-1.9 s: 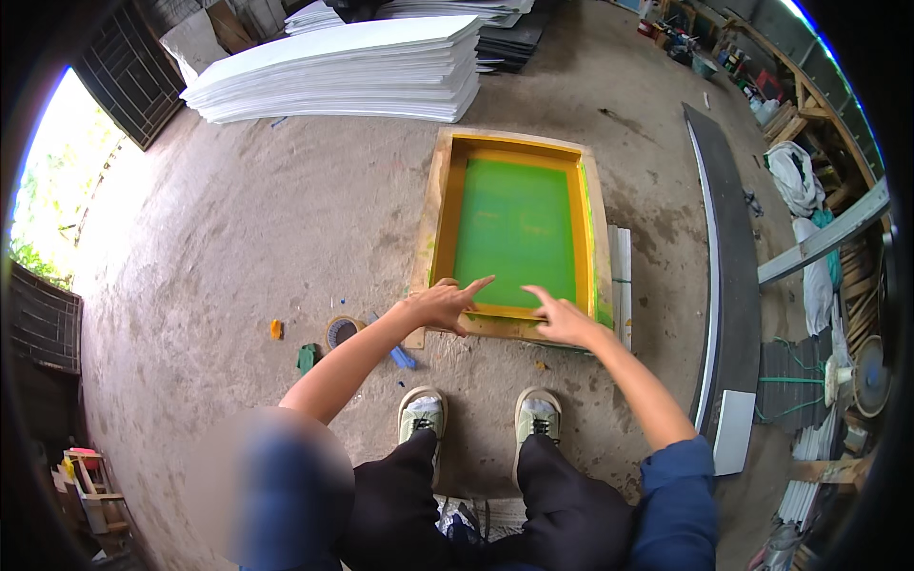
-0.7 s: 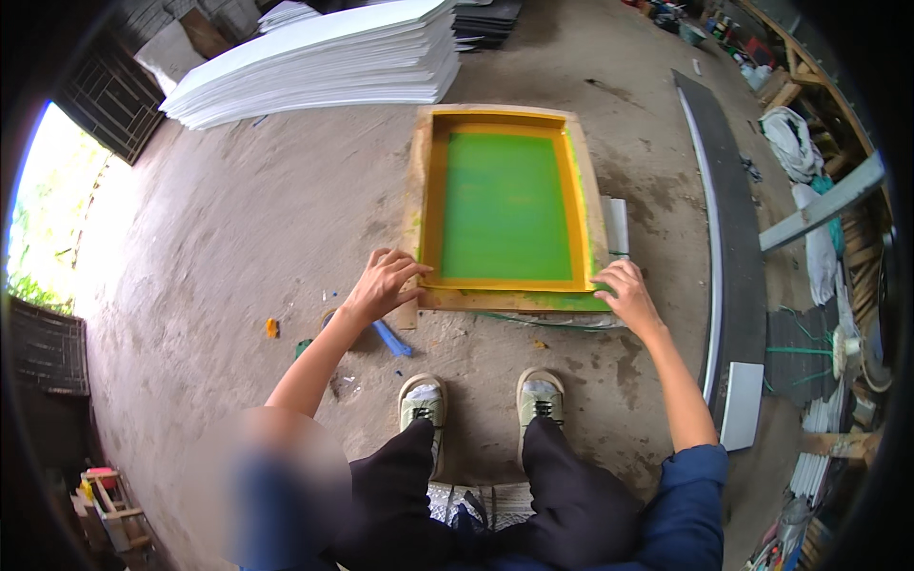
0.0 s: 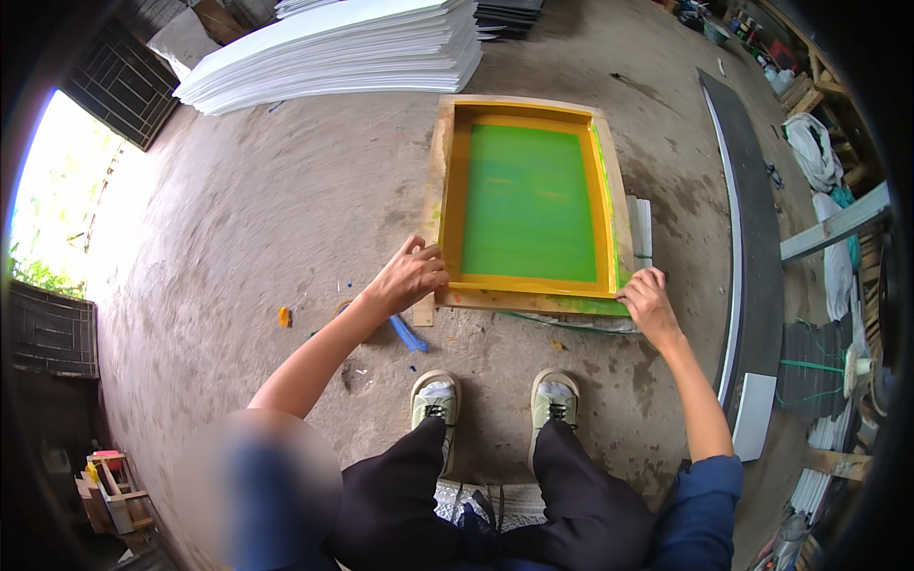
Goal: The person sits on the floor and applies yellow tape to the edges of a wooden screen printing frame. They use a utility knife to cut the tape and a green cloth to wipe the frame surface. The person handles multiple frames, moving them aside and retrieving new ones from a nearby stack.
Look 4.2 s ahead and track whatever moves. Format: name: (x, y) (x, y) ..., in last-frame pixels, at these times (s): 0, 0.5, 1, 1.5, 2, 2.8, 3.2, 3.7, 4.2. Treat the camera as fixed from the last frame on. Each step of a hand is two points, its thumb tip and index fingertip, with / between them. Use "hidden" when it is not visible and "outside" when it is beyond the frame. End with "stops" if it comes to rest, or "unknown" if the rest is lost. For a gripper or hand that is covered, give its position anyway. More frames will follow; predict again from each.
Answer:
left hand: (440, 284)/(441, 282) (441, 292)/(439, 294) (449, 322)/(447, 301) (446, 333)/(441, 300) (450, 328)/(444, 294) (615, 306)/(598, 302) (608, 300)/(605, 294) (491, 334)/(508, 289) (435, 281)/(418, 256)
right hand: (624, 300)/(622, 296) (625, 306)/(620, 301) (624, 311)/(615, 299) (497, 320)/(496, 287) (632, 316)/(636, 290) (640, 316)/(628, 293) (647, 310)/(628, 286) (643, 299)/(629, 311) (578, 314)/(586, 290)

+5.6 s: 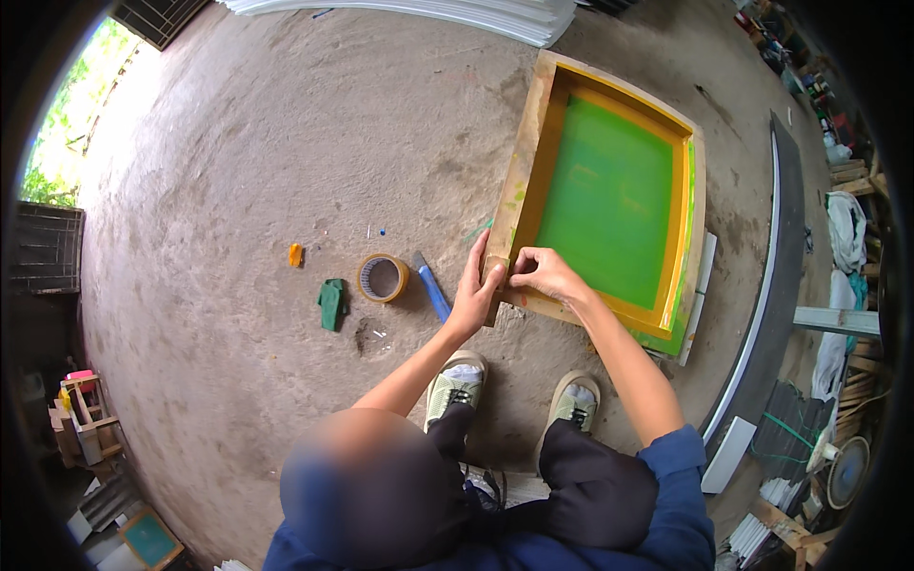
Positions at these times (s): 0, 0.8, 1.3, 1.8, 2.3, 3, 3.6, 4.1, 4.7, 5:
left hand: (503, 266)/(488, 231) (494, 250)/(480, 223) (509, 266)/(481, 219) (500, 265)/(483, 227) (489, 262)/(470, 238) (489, 269)/(468, 248) (484, 275)/(486, 238) (493, 277)/(472, 228) (505, 230)/(513, 176) (507, 228)/(515, 179)
right hand: (512, 282)/(519, 277) (505, 314)/(503, 278) (557, 334)/(563, 298) (645, 345)/(657, 321) (642, 329)/(649, 310) (620, 310)/(635, 309) (639, 323)/(673, 312) (677, 314)/(681, 310) (665, 299)/(698, 276) (668, 291)/(698, 274)

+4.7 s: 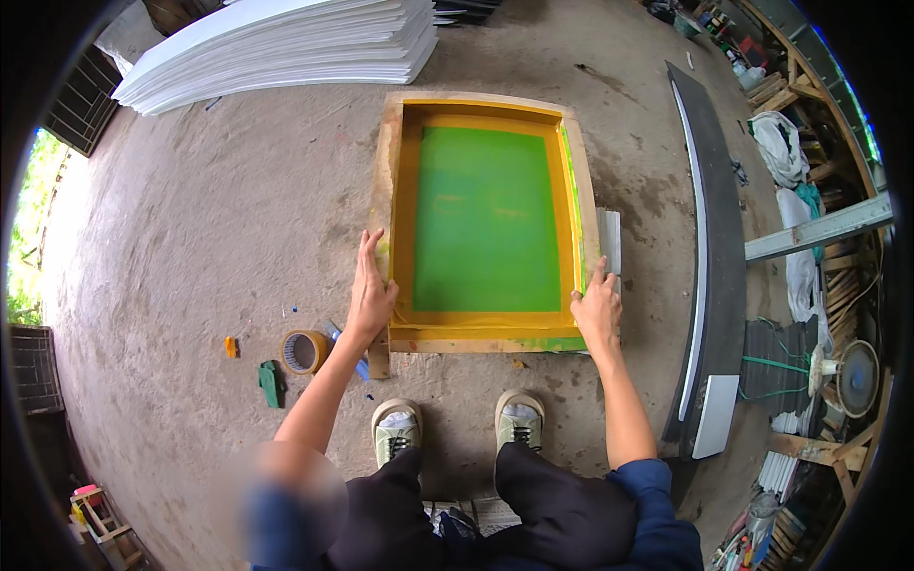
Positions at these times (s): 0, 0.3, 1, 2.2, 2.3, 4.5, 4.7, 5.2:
left hand: (387, 282)/(376, 230) (388, 279)/(378, 233) (395, 247)/(362, 201) unknown
right hand: (580, 293)/(608, 259) (579, 285)/(607, 257) (573, 244)/(602, 227) unknown

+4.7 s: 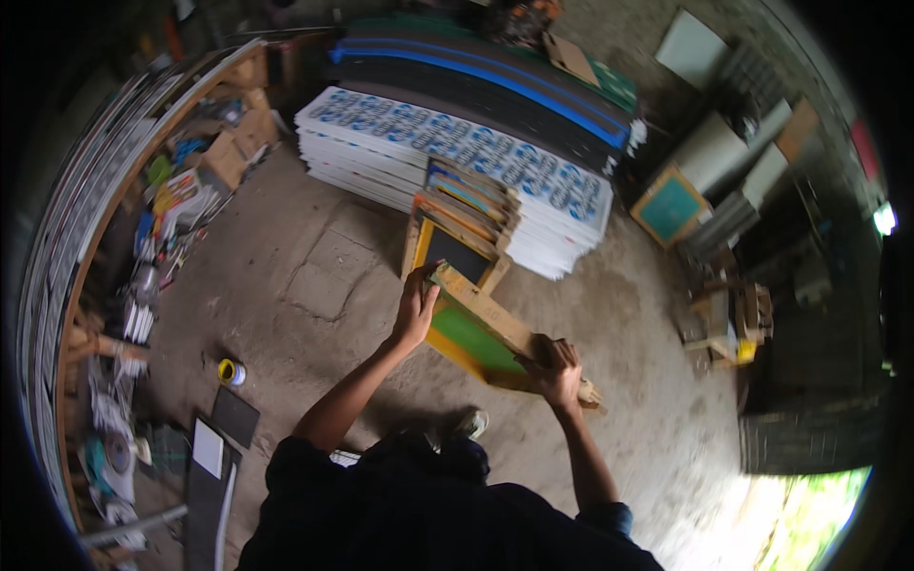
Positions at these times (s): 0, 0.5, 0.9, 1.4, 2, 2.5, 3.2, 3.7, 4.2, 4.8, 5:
wooden frame with green screen and yellow tape: (493, 340) (466, 306) (443, 286) (444, 268) (463, 272) stops
left hand: (440, 288)/(437, 267) (418, 250)/(418, 254) (406, 238)/(406, 243) (421, 233)/(407, 220) (468, 234)/(460, 202) (526, 340)/(525, 327) (619, 312)/(618, 312) (641, 262)/(639, 266) (664, 194)/(662, 196) (658, 178)/(657, 177) (660, 184)/(658, 184)
right hand: (523, 361)/(540, 340) (486, 309)/(493, 289) (456, 285)/(462, 270) (454, 259)/(455, 245) (527, 302)/(532, 287) (597, 417)/(596, 412) (665, 402)/(662, 399) (686, 319)/(683, 317) (697, 219)/(696, 219) (687, 208)/(694, 198) (688, 208)/(694, 197)

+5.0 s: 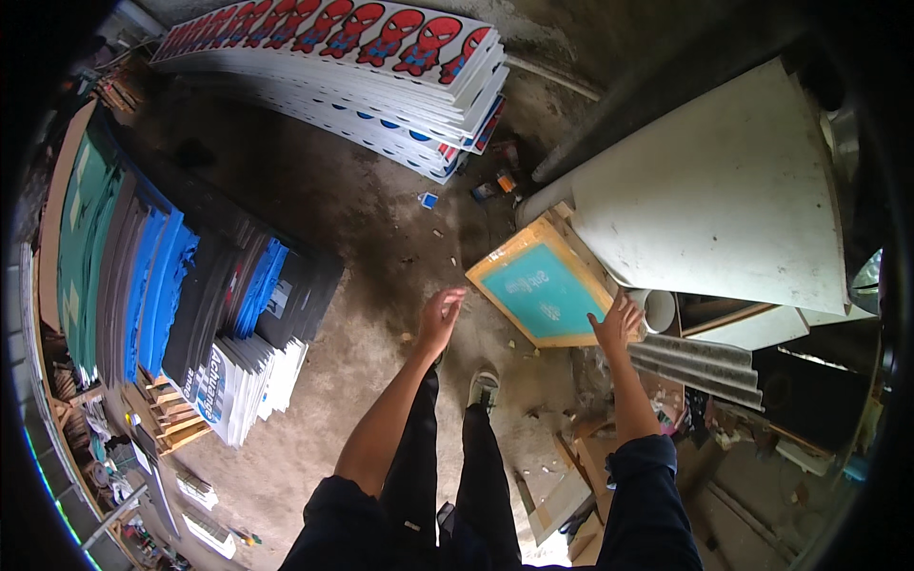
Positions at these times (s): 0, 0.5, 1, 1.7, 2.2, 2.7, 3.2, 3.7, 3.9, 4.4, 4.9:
wooden frame with light blue screen: (546, 287) (522, 313) (465, 428) outside outside outside outside outside outside outside (179, 561)
left hand: (459, 297)/(463, 289) (469, 337)/(470, 326) (336, 494)/(323, 471) outside outside outside outside outside outside outside (174, 570)/(178, 568)
right hand: (589, 315)/(625, 286) (554, 355)/(570, 337) (529, 463)/(530, 441) outside outside outside outside outside outside outside/(173, 569) (168, 566)/(166, 558)

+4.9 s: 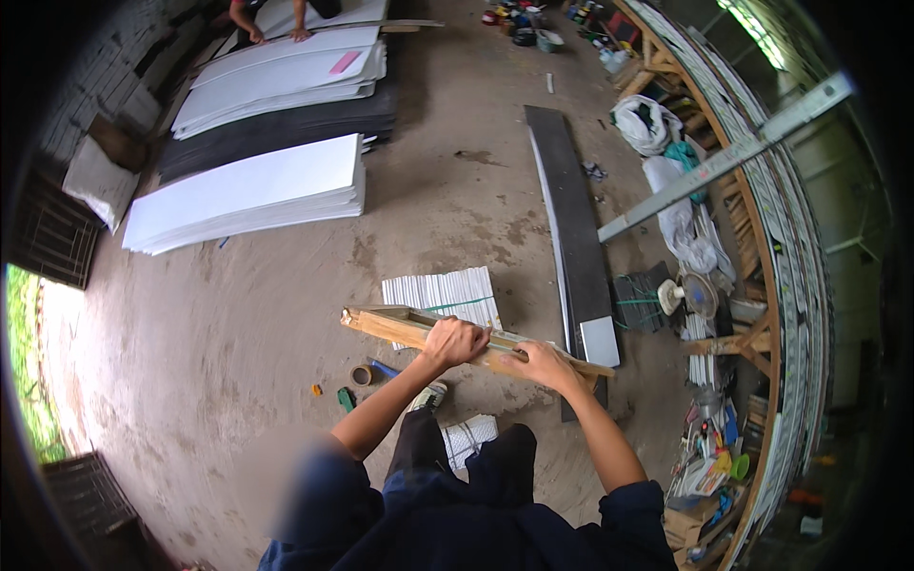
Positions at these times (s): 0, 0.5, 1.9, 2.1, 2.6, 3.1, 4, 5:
wooden frame with light blue screen: (474, 344) (469, 343) (433, 313) (427, 303) stops
roll of yellow tape: (363, 375) (363, 375) (363, 375) (363, 375) (363, 375) (358, 373) (425, 339) (409, 342)
left hand: (484, 334)/(471, 339) (434, 363)/(417, 349) (420, 372)/(416, 360) (414, 356)/(412, 344) (408, 360)/(402, 350) (369, 378)/(364, 376) (426, 354)/(430, 351) (416, 357)/(417, 355)
right hand: (500, 361)/(516, 349) (507, 347)/(510, 332) (479, 356)/(476, 339) (471, 345)/(469, 328) (444, 332)/(445, 320) (387, 341)/(385, 337) (456, 330)/(444, 329) (440, 333)/(430, 325)

